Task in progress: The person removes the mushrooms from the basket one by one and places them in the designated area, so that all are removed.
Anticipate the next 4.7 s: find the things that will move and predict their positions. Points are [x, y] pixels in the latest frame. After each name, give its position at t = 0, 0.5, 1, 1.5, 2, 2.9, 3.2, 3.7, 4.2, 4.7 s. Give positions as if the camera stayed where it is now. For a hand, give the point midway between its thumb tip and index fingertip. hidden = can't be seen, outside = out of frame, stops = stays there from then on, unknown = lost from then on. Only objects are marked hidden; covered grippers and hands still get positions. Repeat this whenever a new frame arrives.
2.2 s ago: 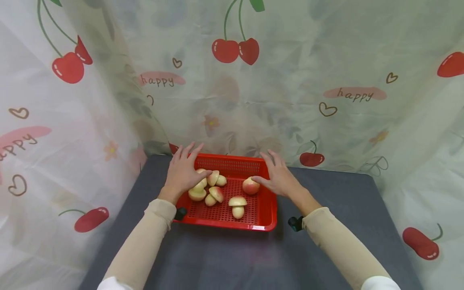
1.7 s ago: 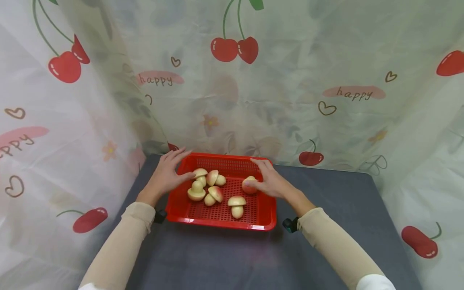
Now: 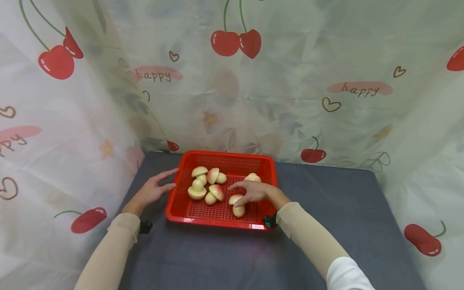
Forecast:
cream toy mushroom with reddish cap: [239, 205] [238, 205] [238, 205] [235, 201] [238, 197] [256, 184] [263, 181] [280, 178] [297, 179] [306, 180]
right hand: [232, 195] [231, 199] [232, 200] [230, 195] [234, 191] [254, 178] [261, 176] [279, 174] [296, 174] [305, 175]

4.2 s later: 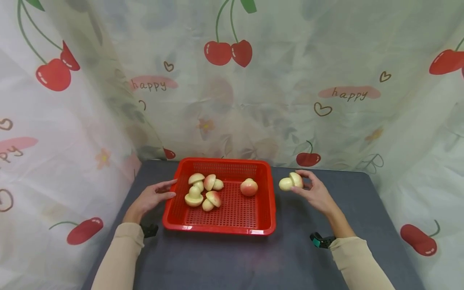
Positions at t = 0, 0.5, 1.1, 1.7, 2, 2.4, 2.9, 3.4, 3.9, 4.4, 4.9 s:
cream toy mushroom with reddish cap: [291, 182] [301, 183] [298, 177] [294, 177] stops
right hand: [291, 178] [300, 178] [297, 173] [294, 173] [293, 173] [292, 173] [294, 172] [292, 170] [284, 168] [272, 171] [253, 170]

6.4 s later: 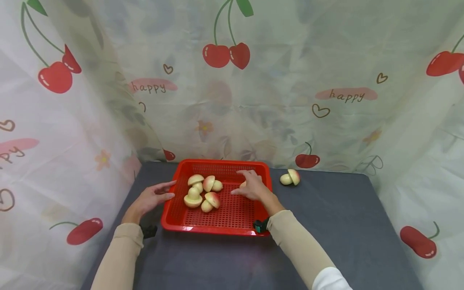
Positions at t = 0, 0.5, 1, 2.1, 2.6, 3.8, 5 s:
cream toy mushroom with reddish cap: [245, 187] [245, 187] [244, 189] [246, 182] [268, 178] [312, 180] [309, 185]
right hand: [234, 180] [236, 184] [239, 187] [242, 180] [265, 174] [310, 175] [307, 180]

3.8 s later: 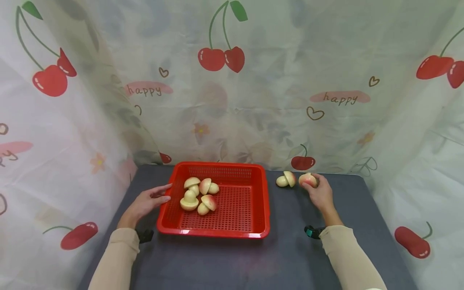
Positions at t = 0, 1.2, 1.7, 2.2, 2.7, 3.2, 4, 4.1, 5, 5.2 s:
right hand: [305, 177] [303, 182] [302, 179] [290, 179] [270, 179] [256, 183] [234, 187] [230, 188] [215, 187] [213, 185]

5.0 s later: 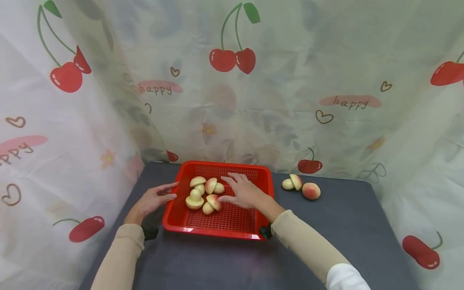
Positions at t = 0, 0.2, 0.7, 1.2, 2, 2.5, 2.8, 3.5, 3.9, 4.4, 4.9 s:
cream toy mushroom with reddish cap: [212, 204] [212, 204] [212, 204] [212, 204] [211, 203] [210, 202] [212, 200] [216, 194] [219, 194] [227, 192] [241, 188]
right hand: [221, 187] [220, 185] [218, 188] [214, 193] [211, 198] [211, 196] [212, 194] [217, 189] [220, 190] [227, 189] [240, 184]

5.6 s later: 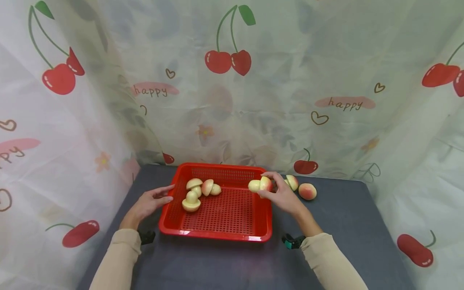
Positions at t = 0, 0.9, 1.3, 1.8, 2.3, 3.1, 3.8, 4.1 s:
cream toy mushroom with reddish cap: [261, 185] [300, 184] [319, 181] [330, 186] [328, 191] [325, 191] stops
right hand: [260, 182] [299, 180] [318, 178] [330, 183] [328, 188] [325, 187] stops

